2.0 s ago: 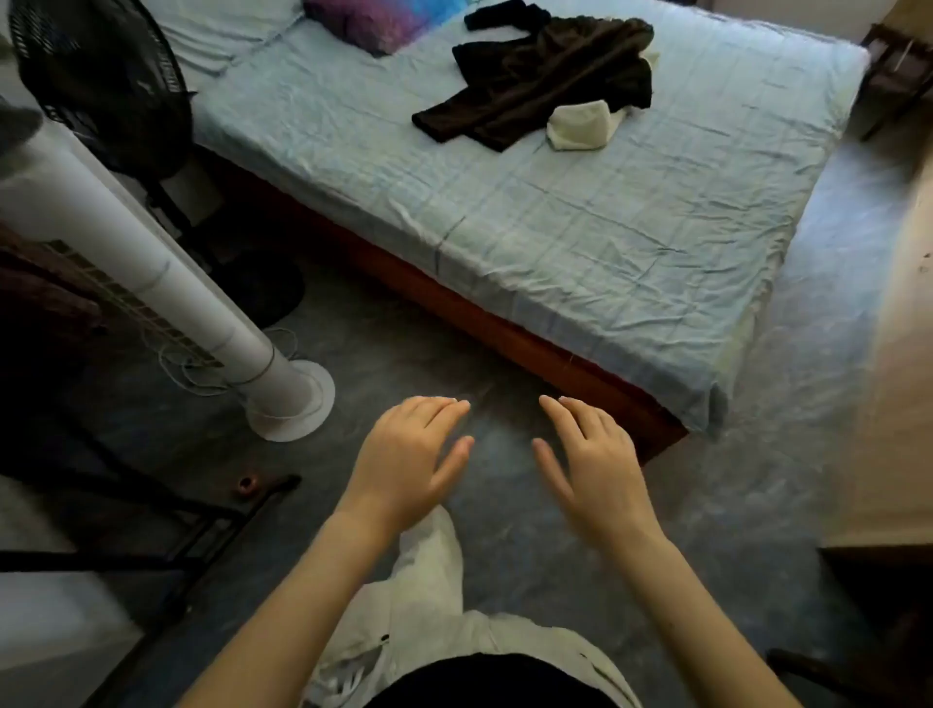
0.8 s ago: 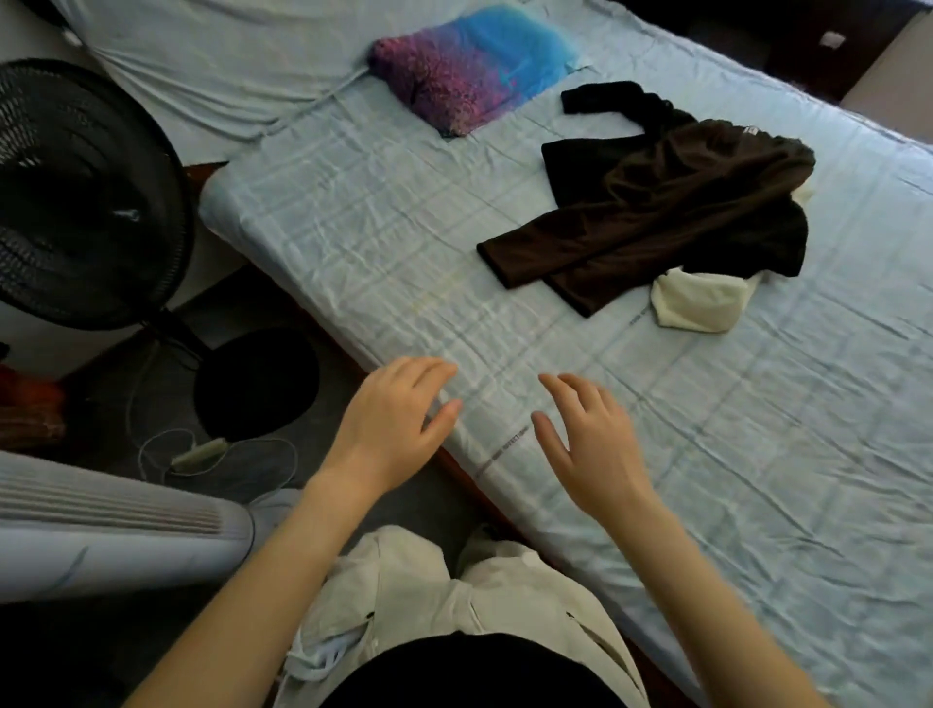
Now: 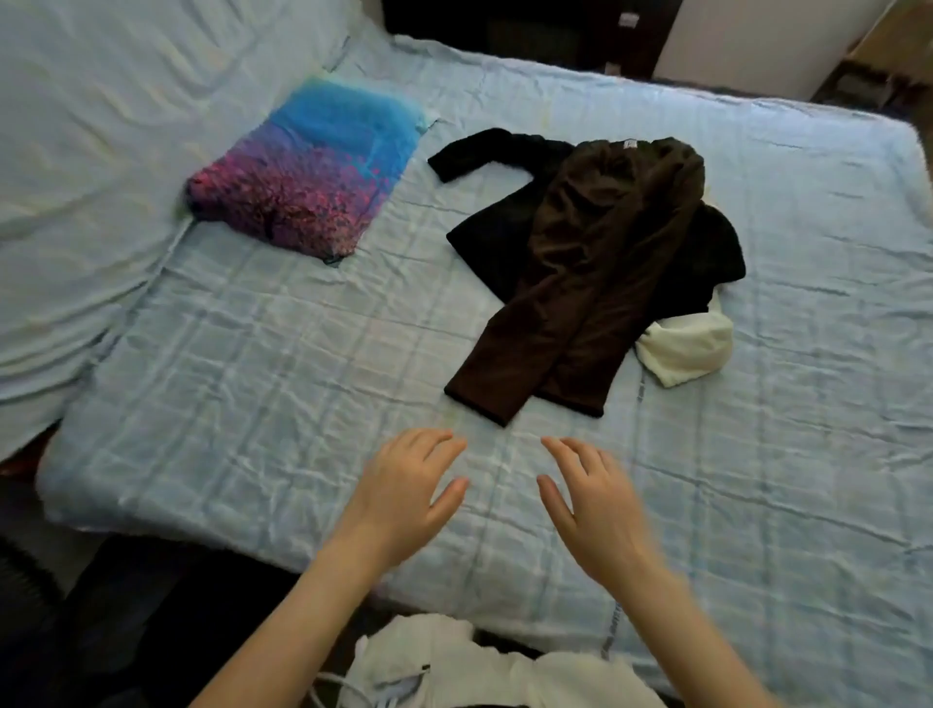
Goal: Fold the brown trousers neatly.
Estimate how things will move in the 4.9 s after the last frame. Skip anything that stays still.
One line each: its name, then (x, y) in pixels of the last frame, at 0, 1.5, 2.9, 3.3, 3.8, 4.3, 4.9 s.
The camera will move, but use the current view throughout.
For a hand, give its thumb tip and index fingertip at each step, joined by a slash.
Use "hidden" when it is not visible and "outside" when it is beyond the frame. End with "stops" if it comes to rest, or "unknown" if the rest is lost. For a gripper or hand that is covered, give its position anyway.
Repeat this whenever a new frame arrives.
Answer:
brown trousers: (595, 270) (595, 270) (578, 337) (568, 382) (565, 435) (590, 472) (580, 430)
left hand: (462, 476)/(458, 450) (542, 342)/(543, 319) (529, 424)/(523, 386) (529, 485)/(519, 443) (530, 547)/(514, 499) (573, 628)/(552, 572) (532, 442)/(532, 415)
right hand: (541, 478)/(549, 443) (578, 356)/(586, 338) (572, 447)/(593, 417) (571, 502)/(590, 471) (578, 560)/(597, 525) (628, 627)/(637, 588) (554, 463)/(560, 436)

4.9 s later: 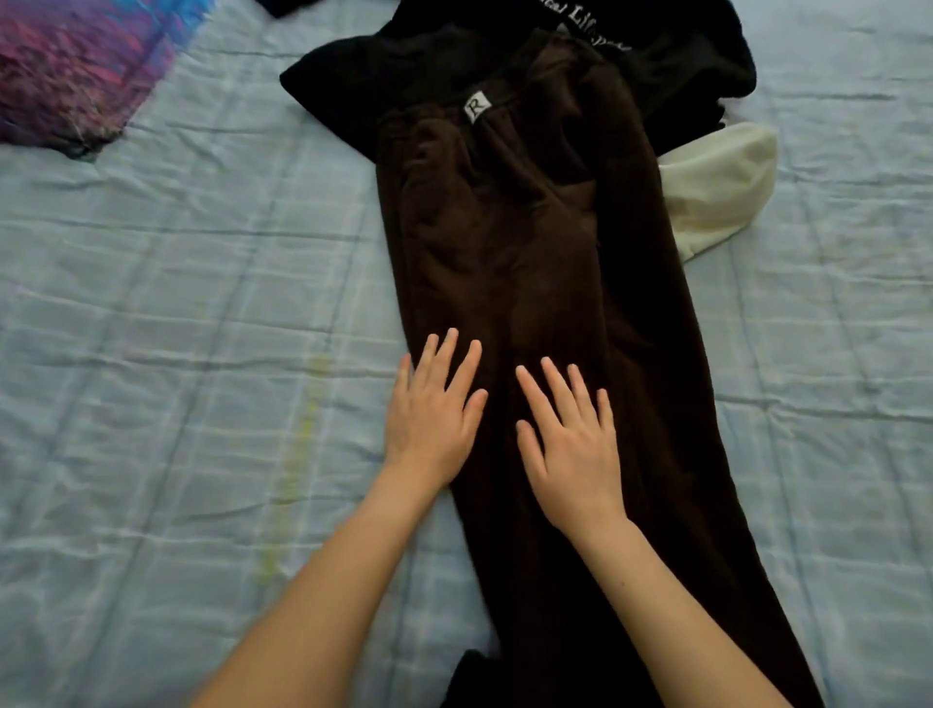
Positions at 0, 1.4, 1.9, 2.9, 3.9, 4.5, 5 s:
brown trousers: (561, 350) (501, 274) (481, 253) (471, 267) (491, 296) (538, 259) (553, 256)
left hand: (479, 391)/(471, 342) (335, 225)/(329, 183) (353, 187)/(360, 156) (363, 243)/(363, 211) (623, 271)/(656, 250) (700, 245)/(711, 228) (745, 367)/(731, 328)
right hand: (523, 421)/(527, 369) (342, 303)/(362, 256) (317, 284)/(326, 213) (389, 275)/(399, 241) (672, 366)/(678, 305) (813, 334)/(816, 287) (809, 436)/(803, 409)

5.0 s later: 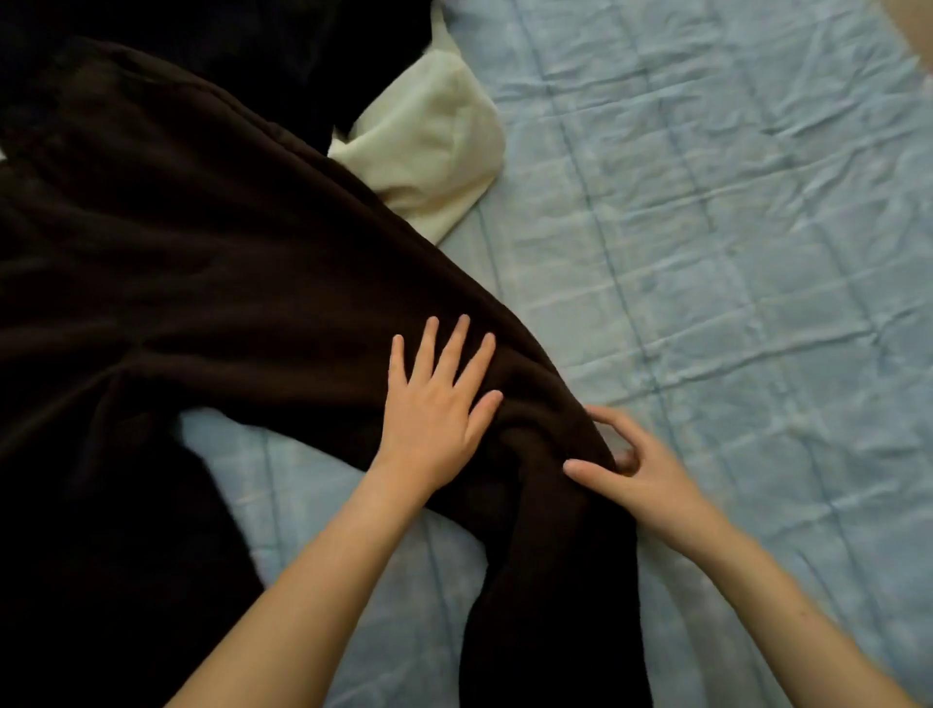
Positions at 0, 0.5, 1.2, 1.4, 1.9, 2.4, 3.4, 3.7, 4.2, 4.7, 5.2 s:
brown trousers: (189, 350) (276, 365) (352, 360) (370, 355) (325, 365) (151, 421) outside outside outside (52, 662) outside
left hand: (499, 391)/(487, 335) (568, 441)/(577, 393) (618, 411)/(619, 408) (654, 405)/(647, 395) (611, 461)/(616, 404) (352, 565)/(357, 513) outside outside outside outside outside
right hand: (563, 471)/(568, 422) (666, 570)/(651, 498) (790, 622)/(776, 596) (829, 621)/(810, 571) (645, 539)/(652, 479) (408, 585)/(406, 530) outside outside outside outside outside

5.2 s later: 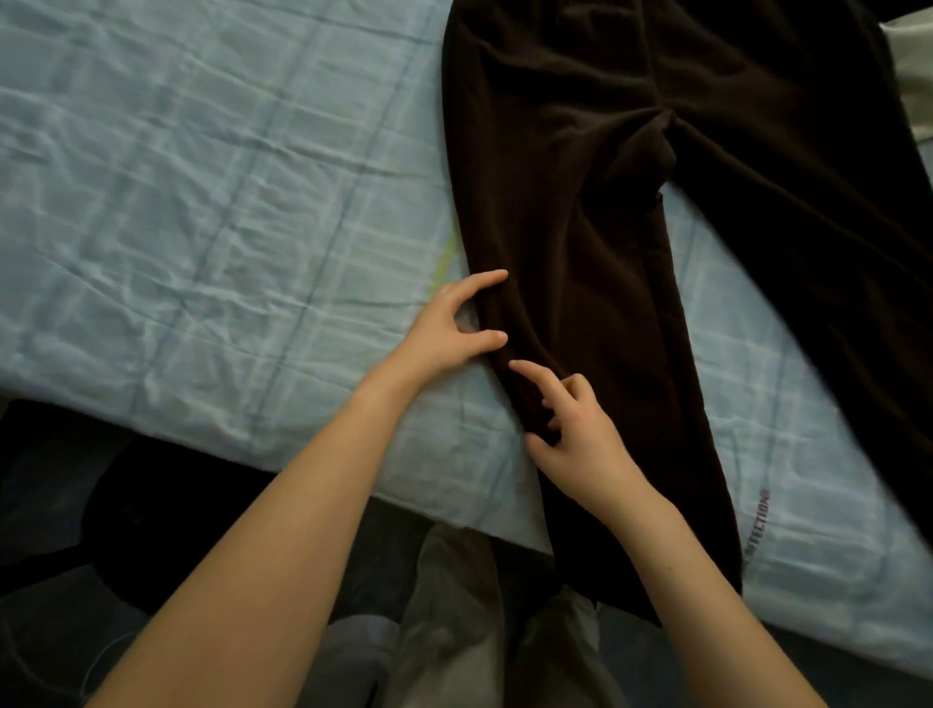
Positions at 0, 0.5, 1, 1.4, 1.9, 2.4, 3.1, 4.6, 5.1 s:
brown trousers: (641, 197) (678, 170) outside (863, 236) (877, 247) (896, 231) (909, 248) outside outside
left hand: (502, 339)/(500, 274) (597, 292)/(586, 190) outside outside outside outside outside outside outside
right hand: (523, 433)/(511, 362) (629, 410)/(598, 342) outside outside outside outside outside outside outside

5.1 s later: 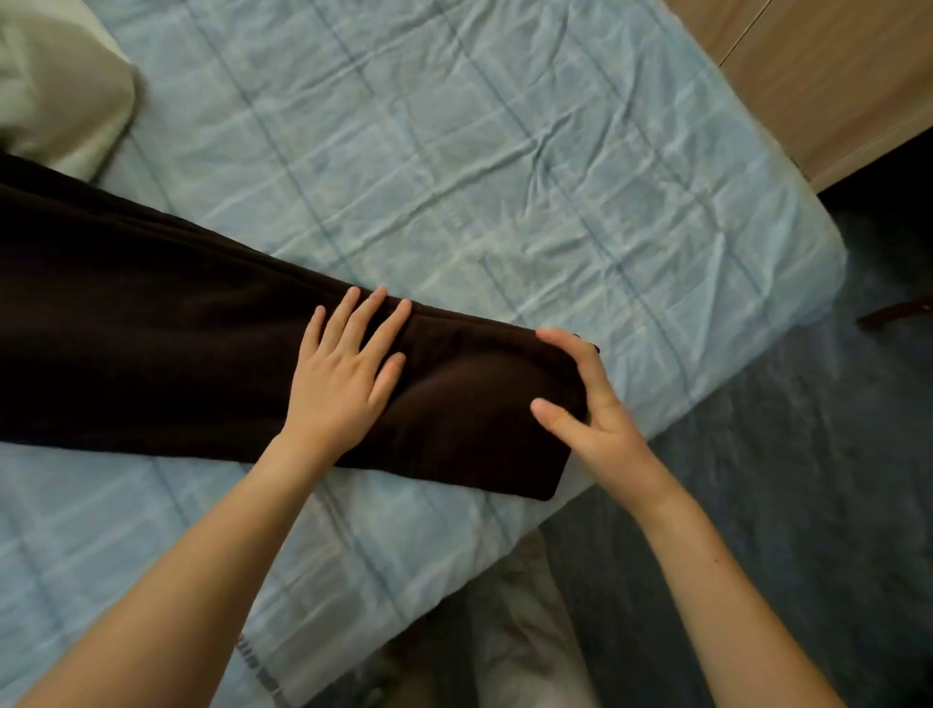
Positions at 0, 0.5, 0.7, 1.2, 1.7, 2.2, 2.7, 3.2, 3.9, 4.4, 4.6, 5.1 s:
brown trousers: (146, 328) (201, 298) (328, 244) (347, 278) (347, 278) (347, 278) (347, 278) (265, 280) (278, 318) (204, 326) (224, 335) (157, 341)
left hand: (397, 351)/(397, 303) (449, 262)/(446, 219) (567, 230)/(562, 182) (607, 229)/(596, 186) (465, 217)/(448, 165) (272, 241)/(263, 215) (85, 301)/(81, 248) outside outside outside outside outside
right hand: (530, 403)/(533, 338) (614, 284)/(629, 216) (776, 179)/(789, 104) (649, 204)/(651, 151) (541, 204)/(540, 153) (387, 227)/(398, 195) (143, 298)/(145, 253) (100, 372)/(59, 307) (178, 479)/(119, 427) outside (23, 305)/(27, 277) outside

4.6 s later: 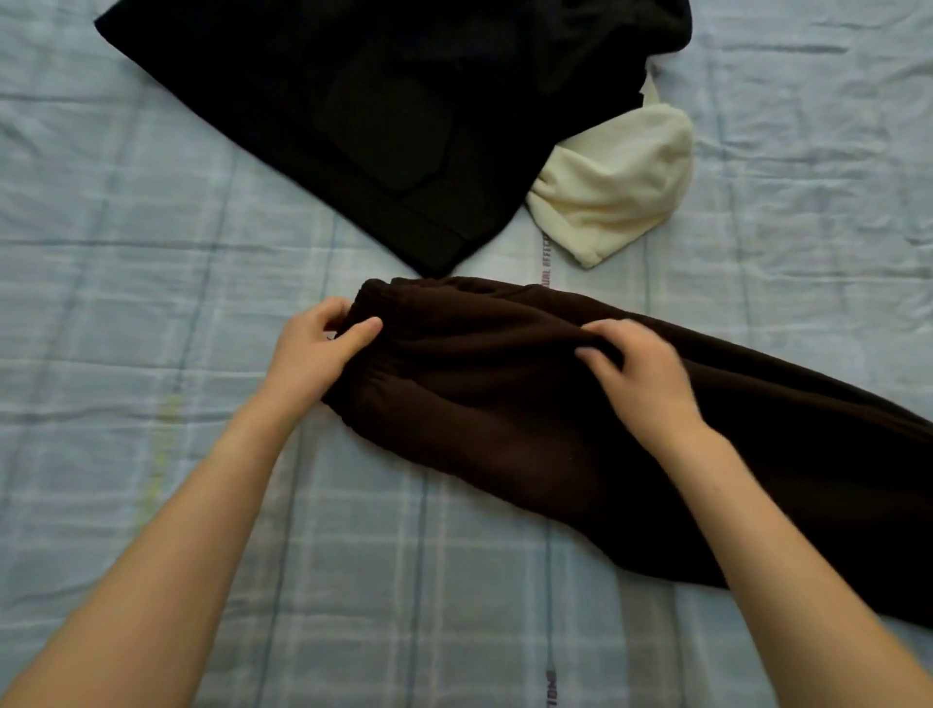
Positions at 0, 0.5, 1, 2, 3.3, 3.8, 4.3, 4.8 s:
brown trousers: (714, 467) (678, 446) (650, 440) (638, 486) (751, 539) outside outside (911, 527)
left hand: (378, 321)/(365, 334) (396, 311)/(367, 356) (399, 343)/(407, 362) (435, 420)/(429, 360) (541, 458)/(464, 327) outside outside (861, 507)/(852, 442)
right hand: (580, 347)/(583, 323) (512, 364)/(524, 315) (503, 386)/(514, 333) (477, 421)/(487, 366) (579, 370)/(568, 272) outside outside outside

